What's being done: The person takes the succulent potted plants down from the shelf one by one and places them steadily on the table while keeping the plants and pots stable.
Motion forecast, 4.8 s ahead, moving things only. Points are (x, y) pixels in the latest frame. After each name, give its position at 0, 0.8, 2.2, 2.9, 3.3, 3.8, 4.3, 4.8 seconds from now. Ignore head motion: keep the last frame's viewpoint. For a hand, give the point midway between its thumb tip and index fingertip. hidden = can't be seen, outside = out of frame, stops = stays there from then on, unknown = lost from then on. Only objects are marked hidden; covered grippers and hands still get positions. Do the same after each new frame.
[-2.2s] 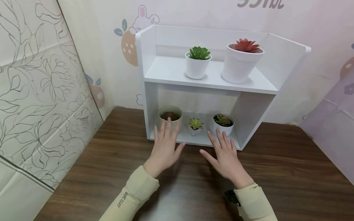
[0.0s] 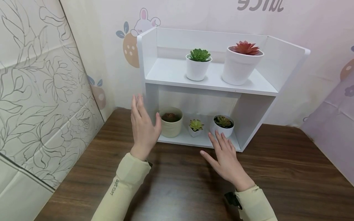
right hand: (211, 144) (210, 144) (211, 144) (210, 144) (208, 142) (207, 138) (207, 137) (207, 133)

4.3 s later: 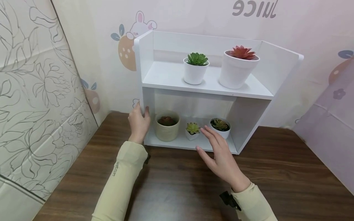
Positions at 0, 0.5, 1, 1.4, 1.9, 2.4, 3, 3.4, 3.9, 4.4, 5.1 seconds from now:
right hand: (205, 140) (206, 136) (203, 133) (204, 130) (203, 127) (203, 124) unknown

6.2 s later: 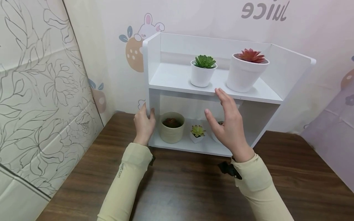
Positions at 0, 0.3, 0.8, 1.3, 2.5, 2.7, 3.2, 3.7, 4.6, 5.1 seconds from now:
right hand: (217, 100) (219, 98) (220, 95) (219, 91) (216, 81) (215, 81) (214, 78) (215, 77) (214, 73) (213, 70)

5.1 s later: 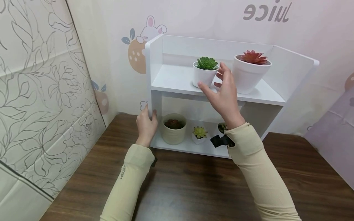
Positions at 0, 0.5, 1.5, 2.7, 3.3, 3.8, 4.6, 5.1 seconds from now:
right hand: (215, 71) (214, 69) (212, 68) (210, 69) (211, 67) (211, 68) (210, 70) (208, 72)

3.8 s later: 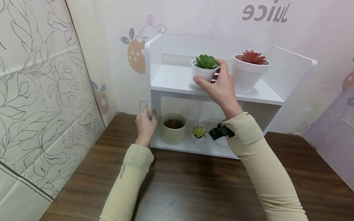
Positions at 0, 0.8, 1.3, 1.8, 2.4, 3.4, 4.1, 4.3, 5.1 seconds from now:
green succulent in a small white round pot: (204, 71) (204, 73) (202, 75) (200, 77) (200, 79) (199, 85) (199, 92) (199, 93) (199, 99)
right hand: (210, 68) (209, 70) (208, 71) (205, 74) (205, 77) (205, 83) (204, 91) (205, 92) (205, 97)

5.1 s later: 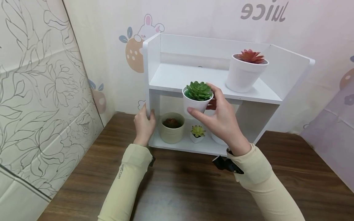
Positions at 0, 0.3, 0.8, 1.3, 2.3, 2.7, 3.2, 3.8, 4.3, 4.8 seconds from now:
green succulent in a small white round pot: (197, 98) (198, 99) (196, 103) (196, 106) (193, 113) (193, 116) (192, 118) (191, 119) (190, 121) (190, 124)
right hand: (203, 97) (203, 98) (203, 101) (202, 104) (200, 112) (199, 115) (197, 117) (196, 118) (196, 120) (196, 123)

